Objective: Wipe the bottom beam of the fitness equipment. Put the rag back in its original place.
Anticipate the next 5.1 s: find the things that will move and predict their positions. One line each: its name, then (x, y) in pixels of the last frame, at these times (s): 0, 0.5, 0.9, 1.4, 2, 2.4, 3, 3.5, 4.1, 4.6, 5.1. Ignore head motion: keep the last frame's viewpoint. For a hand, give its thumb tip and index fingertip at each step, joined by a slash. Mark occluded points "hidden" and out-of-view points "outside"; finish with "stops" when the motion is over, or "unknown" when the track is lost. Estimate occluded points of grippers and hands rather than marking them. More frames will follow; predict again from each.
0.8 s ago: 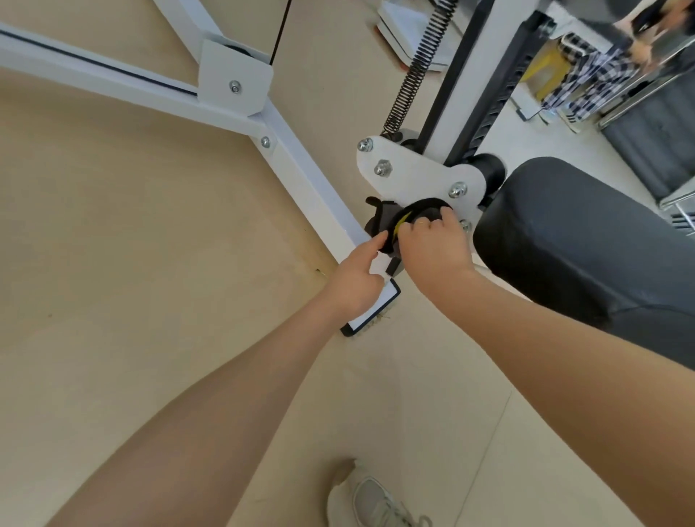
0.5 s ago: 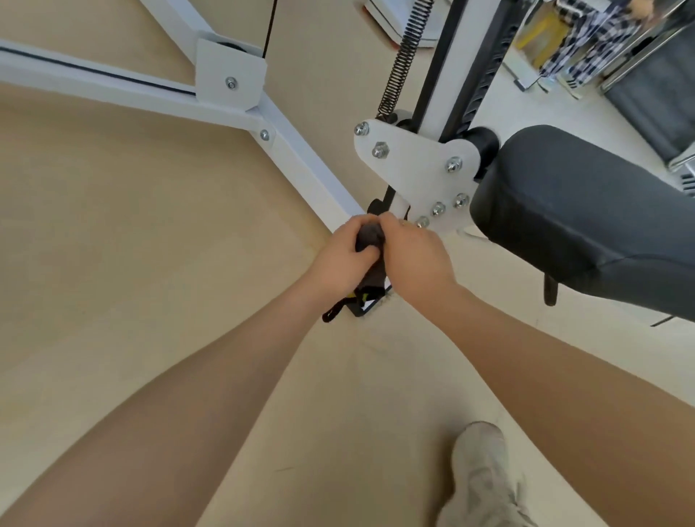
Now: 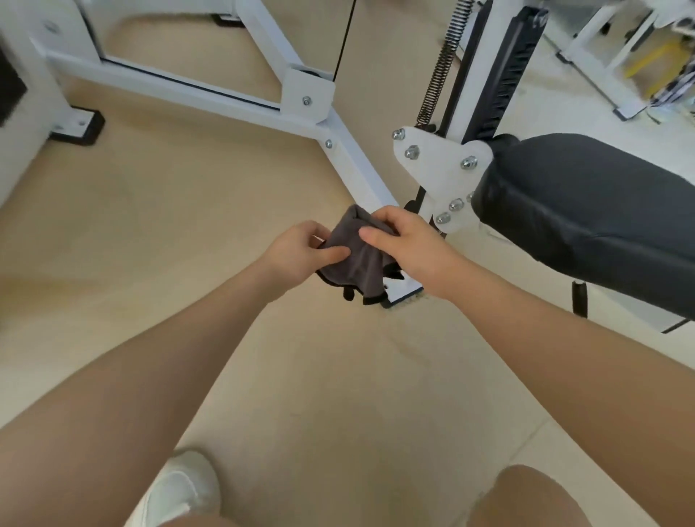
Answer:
gray and yellow rag: (358, 258) (427, 419) (465, 434) hidden hidden hidden hidden hidden hidden hidden hidden
left hand: (348, 250)/(337, 242) (397, 402)/(443, 341) (429, 448)/(426, 380) unknown
right hand: (357, 228)/(363, 232) (426, 361)/(395, 345) (477, 352)/(448, 357) unknown

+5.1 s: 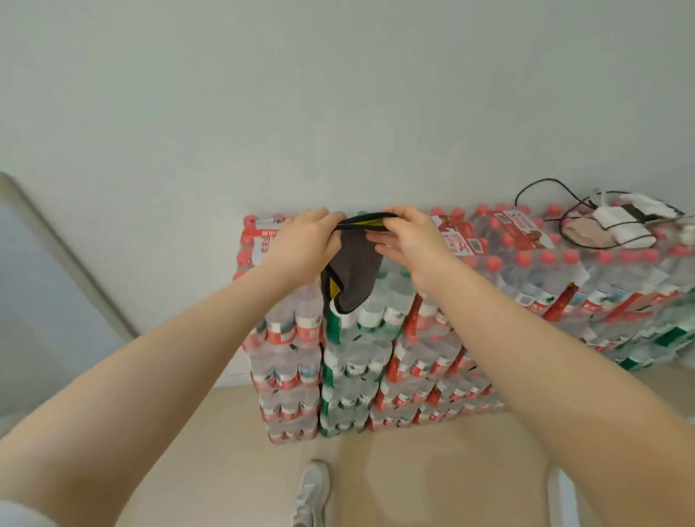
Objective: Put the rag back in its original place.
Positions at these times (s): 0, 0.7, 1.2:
gray and yellow rag: (353, 262) (362, 218) (354, 225)
left hand: (334, 225)/(342, 208) (352, 216)/(356, 217) (337, 206)/(344, 192)
right hand: (385, 220)/(376, 212) (389, 216)/(379, 217) (376, 204)/(372, 206)

